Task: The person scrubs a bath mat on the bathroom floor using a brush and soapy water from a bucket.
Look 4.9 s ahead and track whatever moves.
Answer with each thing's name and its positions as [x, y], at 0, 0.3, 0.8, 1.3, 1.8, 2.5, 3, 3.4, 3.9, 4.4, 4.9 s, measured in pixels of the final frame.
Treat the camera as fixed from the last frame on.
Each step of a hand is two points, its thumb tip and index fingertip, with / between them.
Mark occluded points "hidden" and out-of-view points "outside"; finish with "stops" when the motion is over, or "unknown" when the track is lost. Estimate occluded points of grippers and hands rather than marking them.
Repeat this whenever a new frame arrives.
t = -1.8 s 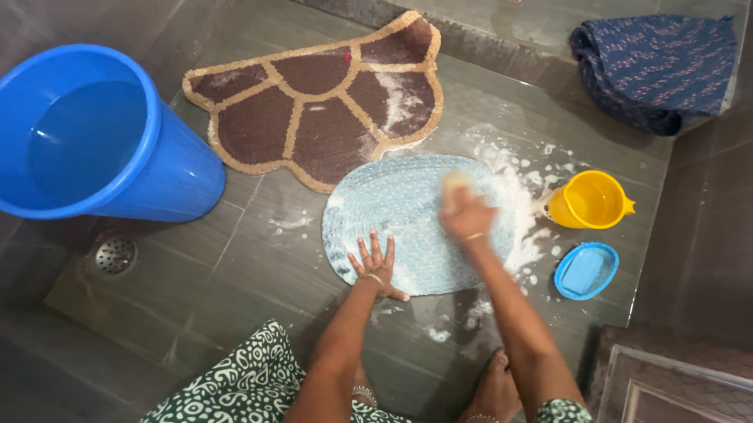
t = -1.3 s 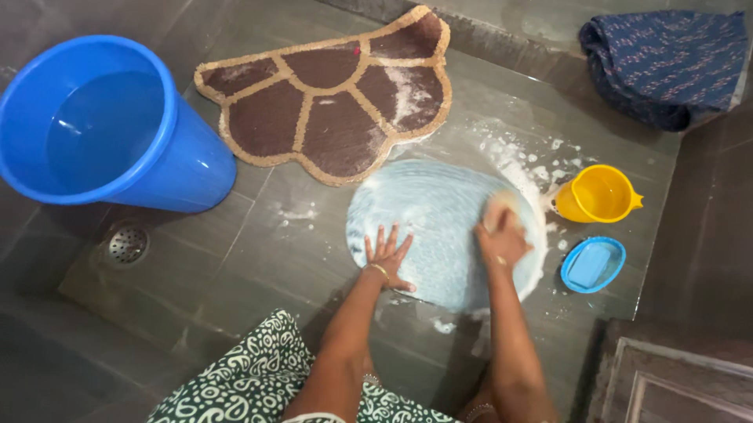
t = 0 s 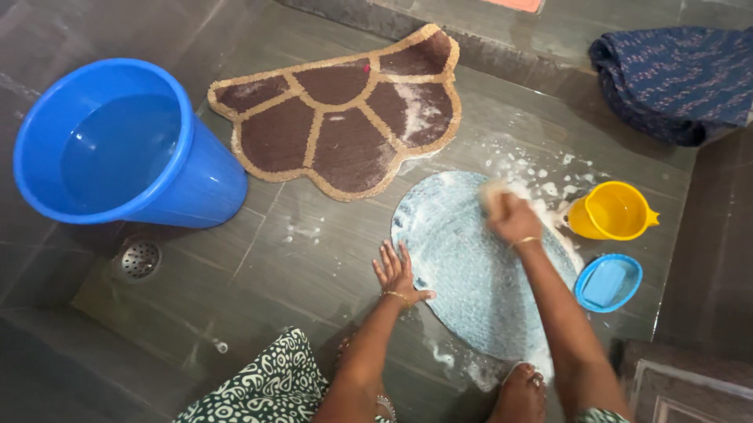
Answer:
oval blue-grey bath mat: [482, 264] [484, 263] [484, 263] [484, 263] [484, 263] [484, 263] [484, 263] [480, 268] [455, 235] stops
beige oval scrub brush: [497, 201] [416, 250] [426, 212] [456, 181] [445, 190] [454, 244] [493, 284] [508, 291] [428, 268] [447, 274] [486, 260]
left hand: [435, 297]/[397, 243] [435, 295]/[396, 241] [435, 294]/[395, 241] [435, 297]/[398, 242] [433, 297]/[395, 241] [435, 294]/[395, 238] [436, 287]/[394, 238] [438, 279]/[438, 236] [419, 301]/[408, 261] [421, 306]/[414, 254] [417, 274]/[386, 227]
right hand: [478, 225]/[490, 207] [431, 255]/[429, 231] [435, 229]/[435, 205] [440, 203]/[448, 178] [436, 216]/[446, 192] [460, 269]/[466, 244] [472, 299]/[501, 285] [483, 302]/[517, 288] [432, 280]/[443, 253] [441, 289]/[460, 266] [463, 277]/[491, 253]

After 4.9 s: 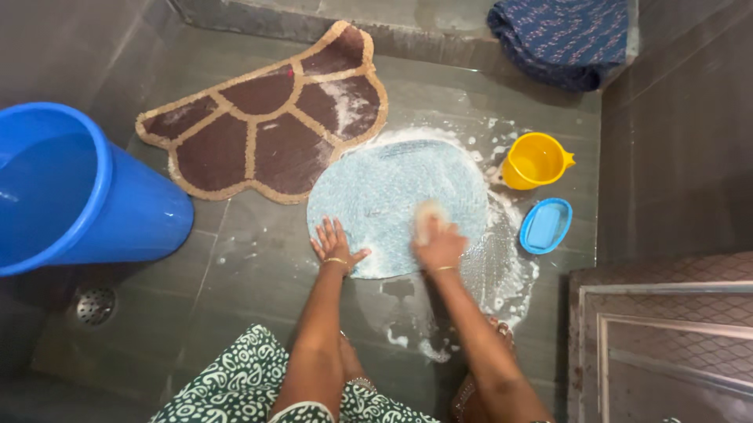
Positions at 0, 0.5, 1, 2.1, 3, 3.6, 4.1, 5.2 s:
oval blue-grey bath mat: [398, 208] [404, 217] [401, 219] [401, 219] [401, 219] [399, 227] [407, 232] [418, 209]
beige oval scrub brush: [429, 223] [450, 195] [440, 165] [392, 161] [461, 187] [478, 267] [524, 293] [524, 293]
left hand: [372, 251]/[333, 214] [369, 264]/[344, 227] [373, 276]/[338, 224] [371, 274]/[337, 223] [366, 282]/[336, 226] [345, 239]/[310, 217] [364, 229]/[361, 220] [383, 184]/[394, 180]
right hand: [413, 243]/[434, 216] [428, 213]/[452, 189] [419, 183]/[437, 163] [384, 168]/[399, 170] [445, 199]/[467, 187] [454, 274]/[483, 259] [448, 196]/[455, 193] [470, 204]/[465, 176]

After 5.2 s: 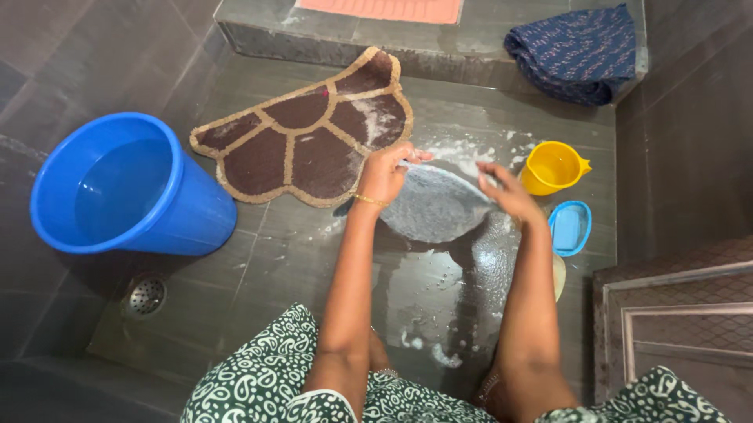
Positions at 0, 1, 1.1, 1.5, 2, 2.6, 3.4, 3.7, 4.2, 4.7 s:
oval blue-grey bath mat: [433, 202] [432, 209] [432, 219] stops
yellow plastic mug: [552, 168] [552, 168] [552, 168] [545, 169] [490, 243] [446, 225] [324, 182] [296, 213] stops
blue soap bar: [567, 229] [567, 229] [567, 229] [567, 229] [567, 229] [567, 229] [567, 229] [553, 227] [523, 209] [393, 247]
blue oval soap dish: [569, 229] [569, 229] [569, 229] [569, 229] [569, 229] [569, 229] [569, 229] [569, 229] [530, 215] [537, 209]
left hand: [402, 168]/[412, 164] [404, 257]/[414, 250] [411, 270]/[424, 259] [412, 253]/[405, 218] [421, 252]/[405, 217] [416, 239]/[413, 223] [348, 193]/[348, 186] [320, 213]/[317, 207] [405, 251]/[390, 215] [391, 266]/[356, 219]
right hand: [481, 196]/[475, 171] [487, 231]/[473, 216] [488, 235]/[476, 221] [526, 186]/[533, 172] [503, 215]/[502, 211] [475, 206]/[464, 203] [532, 223]/[564, 203] [525, 227]/[551, 200] [498, 199]/[527, 178] [393, 245]/[385, 232]

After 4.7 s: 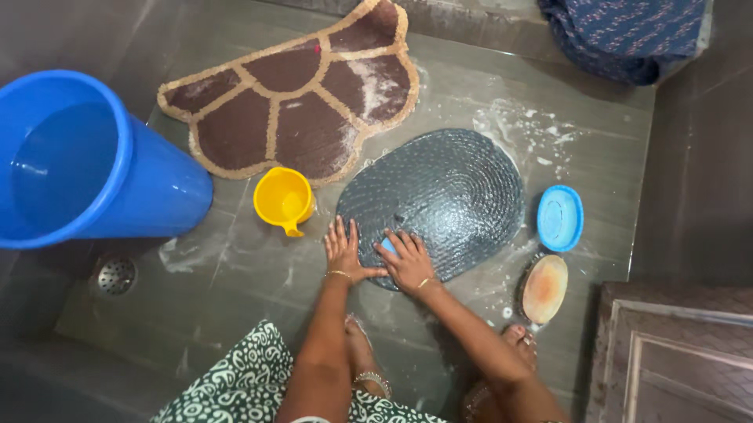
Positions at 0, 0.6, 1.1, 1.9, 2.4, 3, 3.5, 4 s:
blue soap bar: [389, 246] [369, 216] [428, 159] [352, 197] [478, 162] [505, 215] [488, 243] [557, 225]
right hand: [389, 257]/[381, 242] [365, 229]/[366, 206] [408, 172]/[420, 154] [354, 204]/[351, 188] [458, 175]/[465, 153] [484, 225]/[493, 209] [464, 247]/[488, 240] [557, 219]/[574, 210]

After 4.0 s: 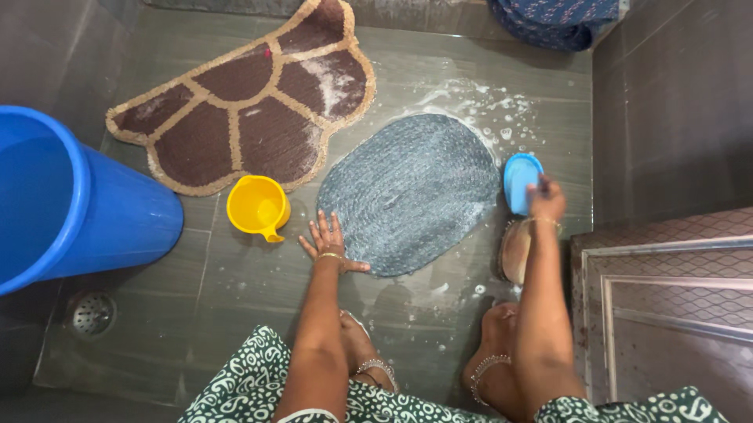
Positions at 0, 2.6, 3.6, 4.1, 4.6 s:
beige oval scrub brush: [516, 250] [476, 137] [437, 115] [443, 106] [464, 118]
blue soap bar: [526, 184] [552, 179] stops
right hand: [525, 178]/[540, 167] [451, 143]/[474, 135] [424, 113]/[441, 110] [415, 113]/[441, 94] [454, 120]/[469, 130]

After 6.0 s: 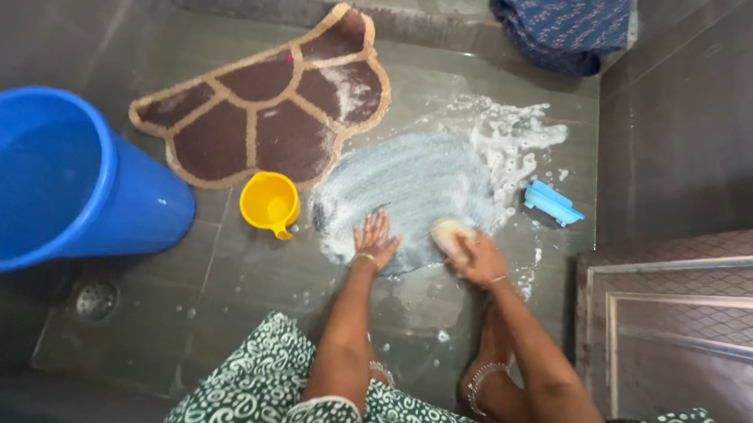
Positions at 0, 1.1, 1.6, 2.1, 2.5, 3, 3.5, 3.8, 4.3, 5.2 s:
oval blue-grey bath mat: [405, 203] [389, 198] [389, 198] [389, 198] [389, 198] [389, 198] [389, 198] [389, 198] [389, 198] [413, 179]
beige oval scrub brush: [453, 240] [457, 180] [429, 178] [411, 181] [438, 150] [373, 164] [388, 190] [475, 161] [472, 193] [484, 174]
left hand: [409, 240]/[387, 207] [373, 269]/[357, 205] [374, 267]/[358, 203] [375, 265]/[359, 202] [374, 266]/[358, 202] [375, 266]/[359, 205] [374, 266]/[358, 204] [372, 269]/[356, 204] [374, 270]/[357, 205] [442, 239]/[400, 204]
right hand: [451, 261]/[458, 234] [446, 194]/[458, 188] [423, 192]/[430, 183] [415, 191]/[420, 192] [424, 166]/[437, 148] [372, 187]/[378, 162] [390, 213]/[392, 190] [452, 184]/[473, 163] [457, 215]/[473, 200] [469, 195]/[490, 172]

